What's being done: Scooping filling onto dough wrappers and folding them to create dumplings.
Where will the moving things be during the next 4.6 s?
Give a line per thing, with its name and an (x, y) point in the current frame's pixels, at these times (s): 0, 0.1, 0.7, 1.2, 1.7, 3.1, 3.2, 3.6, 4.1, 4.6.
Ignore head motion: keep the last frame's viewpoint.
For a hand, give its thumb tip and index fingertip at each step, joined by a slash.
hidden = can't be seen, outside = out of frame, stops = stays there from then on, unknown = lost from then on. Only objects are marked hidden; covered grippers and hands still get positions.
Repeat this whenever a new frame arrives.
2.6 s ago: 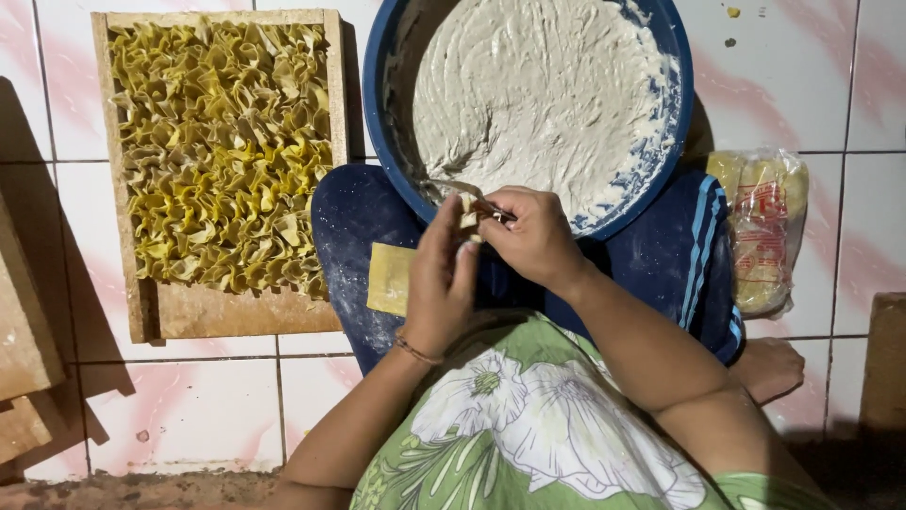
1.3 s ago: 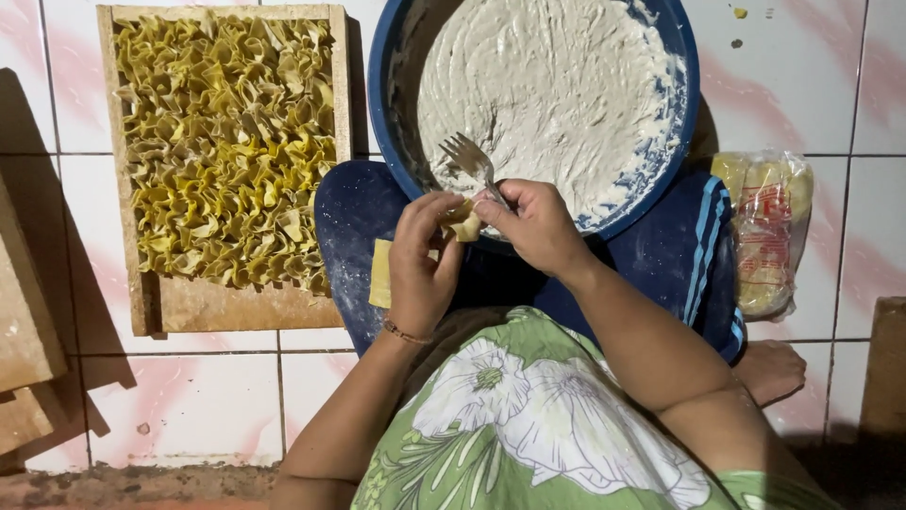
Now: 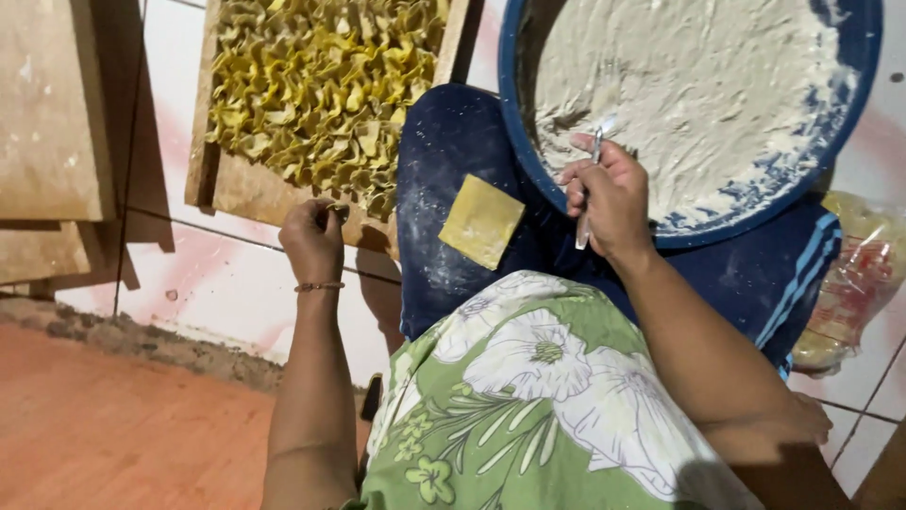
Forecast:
metal fork: (596, 150) (597, 147) (593, 151) (594, 153) (610, 144) (584, 154) (603, 145) (510, 204) (505, 206) (603, 156)
folded yellow dumpling: (337, 211) (336, 215) (349, 199) (349, 190) hidden hidden hidden hidden hidden hidden
yellow dough wrapper: (481, 221) (481, 221) (481, 221) (481, 221) (481, 221) (454, 189) (437, 183) (433, 178) (353, 144) (471, 182)
yellow dough wrapper: hidden hidden hidden hidden hidden (511, 204) (500, 197) (515, 196) (510, 184) hidden
left hand: (335, 213)/(333, 207) (341, 218)/(338, 212) (357, 206)/(353, 201) (360, 199)/(349, 191) (374, 189)/(374, 177) (430, 182)/(439, 187) (409, 174)/(418, 175) (402, 163)/(418, 150) (309, 138)/(327, 110) (430, 162)/(455, 139)
right hand: (579, 167)/(575, 140) (579, 166)/(574, 140) (579, 165)/(571, 142) (579, 168)/(571, 145) (601, 152)/(588, 135) (593, 175)/(581, 161) (615, 162)/(606, 148) (522, 214)/(513, 210) (511, 214)/(503, 205) (617, 171)/(602, 160)

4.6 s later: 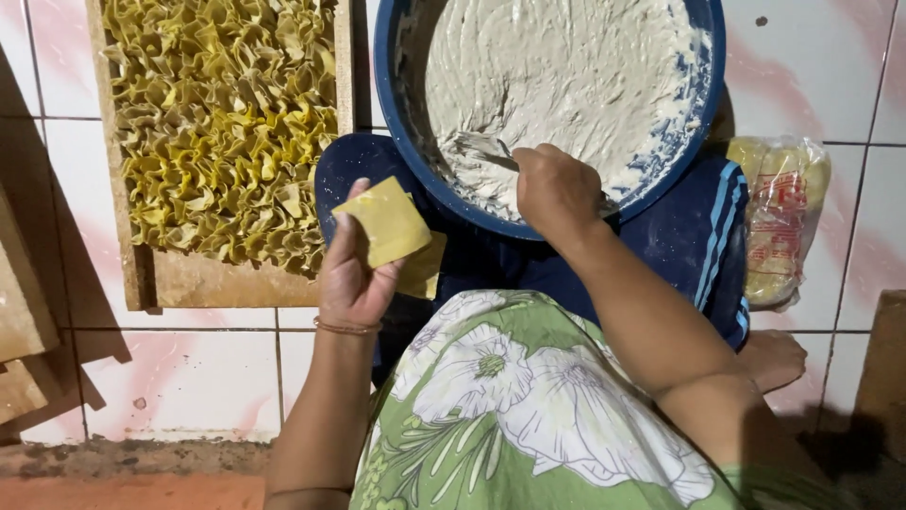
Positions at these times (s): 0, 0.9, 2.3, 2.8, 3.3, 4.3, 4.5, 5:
metal fork: (512, 160) (484, 178) (455, 188) (500, 174) (494, 188) (494, 193) (494, 195) (471, 163)
yellow dough wrapper: (384, 221) (389, 221) (386, 188) (330, 187) (344, 190) stops
left hand: (341, 212)/(364, 182) (357, 211)/(377, 186) (340, 181)/(369, 155) (275, 187)/(304, 166) (294, 185)/(320, 170) (293, 189)/(315, 172) (298, 191)/(319, 174) (301, 194)/(322, 179)
right hand: (528, 170)/(514, 163) (487, 183)/(480, 175) (482, 189)/(458, 177) (515, 183)/(506, 182) (508, 195)/(504, 204) (510, 199)/(500, 201) (498, 201)/(492, 196) (478, 172)/(472, 164)

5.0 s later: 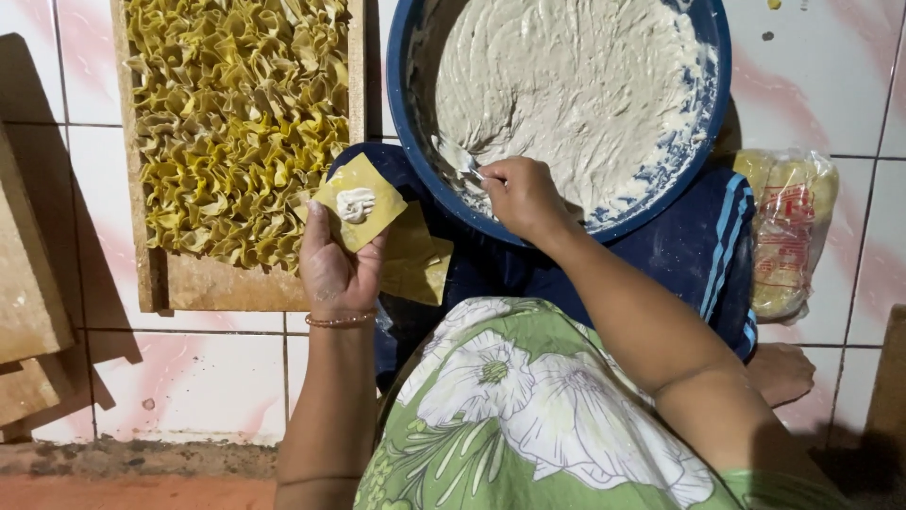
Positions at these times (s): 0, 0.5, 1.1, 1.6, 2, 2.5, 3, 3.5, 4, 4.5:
metal fork: (478, 173) (484, 187) (453, 205) (452, 219) (463, 220) (468, 209) (488, 234) (496, 242) (525, 218) (511, 242)
yellow dough wrapper: (357, 203) (372, 200) (379, 198) (381, 197) (378, 200) (398, 204) (454, 219) (448, 251) (458, 233) (464, 239)
left hand: (313, 201)/(334, 186) (325, 203)/(349, 189) (335, 201)/(362, 188) (333, 194)/(371, 166) (324, 191)/(360, 174) (350, 190)/(393, 170) (420, 204)/(470, 200) (427, 203)/(472, 200) (450, 235)/(466, 203) (467, 239)/(467, 215)
right hand: (485, 182)/(479, 173) (492, 188)/(484, 175) (480, 205)/(458, 197) (467, 225)/(458, 220) (480, 224)/(472, 225) (469, 221)/(473, 207) (484, 228)/(465, 216) (477, 240)/(461, 228) (477, 217)/(482, 211) (499, 226)/(462, 227)

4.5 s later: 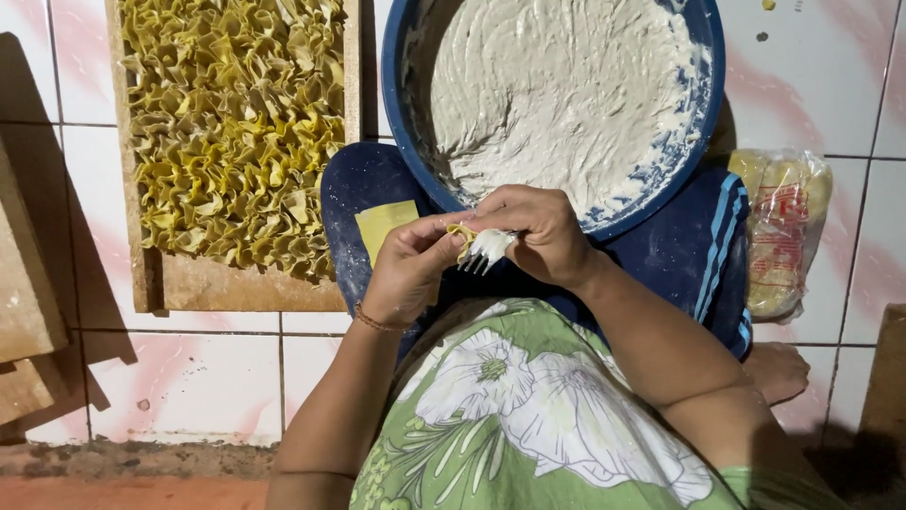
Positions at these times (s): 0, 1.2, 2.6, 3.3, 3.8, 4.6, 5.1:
metal fork: (507, 239) (500, 232) (501, 191) stops
yellow dough wrapper: (460, 237) (458, 230) (451, 225) (456, 223) (461, 223) (471, 211) (474, 203)
left hand: (463, 236)/(463, 213) (457, 226)/(463, 212) (426, 224)/(439, 214) (437, 222)/(445, 212) (449, 222)/(453, 212) (457, 222)/(461, 199) (476, 233)/(469, 190)
right hand: (495, 224)/(458, 224) (487, 222)/(460, 221) (478, 211)/(475, 209) (478, 214)/(477, 212) (477, 212)/(475, 210) (460, 231)/(469, 204) (484, 205)/(486, 211)

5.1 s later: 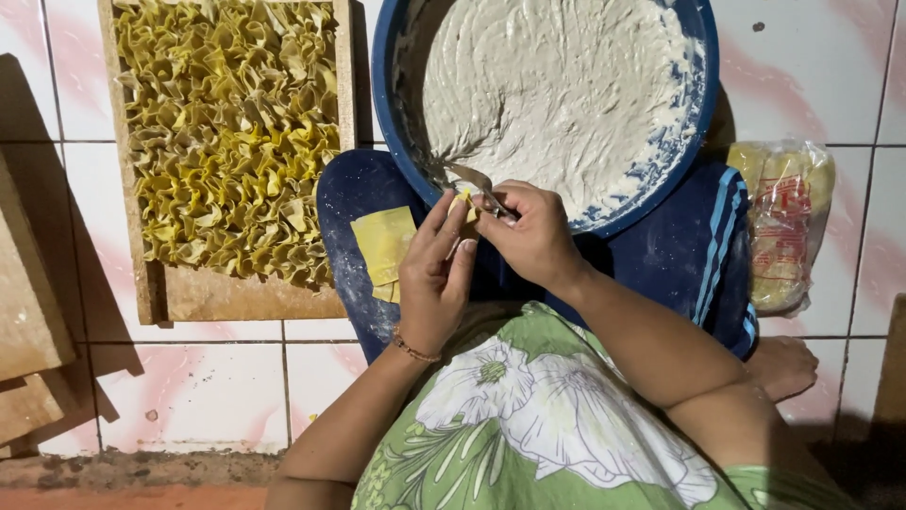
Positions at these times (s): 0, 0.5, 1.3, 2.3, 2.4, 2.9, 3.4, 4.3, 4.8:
metal fork: (490, 197) (485, 200) (492, 174) (492, 176) (492, 175) (492, 175) (510, 163) (495, 164) (497, 151)
yellow dough wrapper: (464, 208) (464, 213) (284, 258) (264, 285) (263, 284) (271, 276) hidden hidden hidden
yellow dough wrapper: (384, 241) (384, 241) (384, 241) (384, 241) (384, 241) (384, 241) (384, 241) (367, 228) (379, 205)
left hand: (467, 238)/(458, 195) (465, 235)/(449, 187) (300, 253)/(286, 251) (271, 282)/(264, 285) (269, 281)/(261, 285) (283, 275)/(268, 277) (349, 245)/(353, 239) (334, 215)/(344, 217) (349, 206)/(359, 182)
right hand: (476, 209)/(477, 215) (478, 215)/(473, 214) (476, 193)/(468, 181) (479, 195)/(469, 185) (479, 195)/(469, 185) (479, 196)/(467, 186) (516, 181)/(506, 166) (510, 167)/(498, 169) (512, 165)/(501, 154)

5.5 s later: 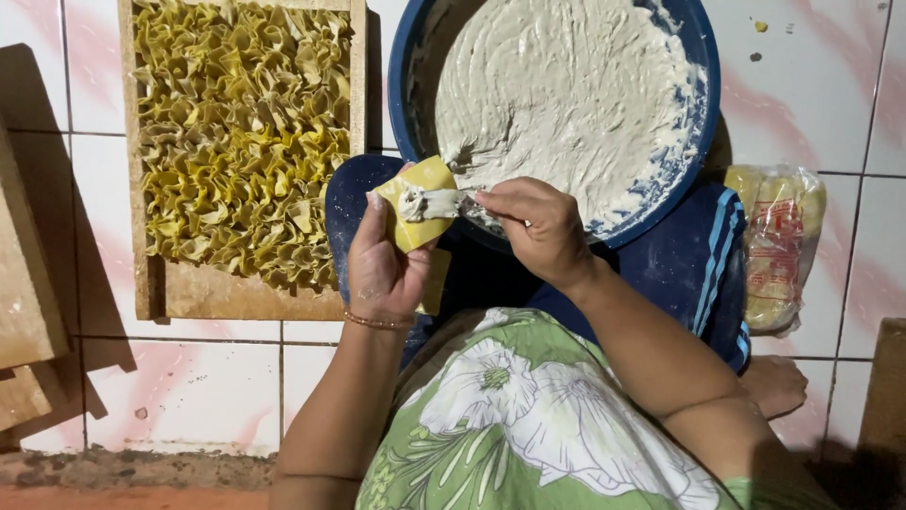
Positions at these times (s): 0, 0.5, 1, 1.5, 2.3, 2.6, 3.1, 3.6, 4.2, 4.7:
metal fork: (474, 198) (480, 190) (512, 174) (497, 182) (480, 209) (484, 203) (492, 223) (507, 226) (523, 224) (535, 227)
yellow dough wrapper: (416, 203) (382, 194) (356, 193) (365, 198) (436, 242) (432, 246) (427, 216) (452, 240) (459, 245) (466, 241)
left hand: (374, 191)/(402, 178) (335, 188)/(362, 180) (308, 194)/(336, 174) (318, 197)/(346, 183) (385, 212)/(411, 232) (388, 203)/(397, 247) (378, 189)/(427, 179) (436, 207)/(467, 232) (436, 198)/(480, 215) (467, 240)/(472, 214)
right hand: (492, 203)/(475, 196) (499, 194)/(484, 187) (529, 182)/(521, 179) (510, 186)/(505, 193) (491, 203)/(484, 204) (502, 193)/(494, 198) (469, 236)/(473, 214) (480, 221)/(473, 214) (480, 229)/(477, 223) (473, 238)/(480, 224)

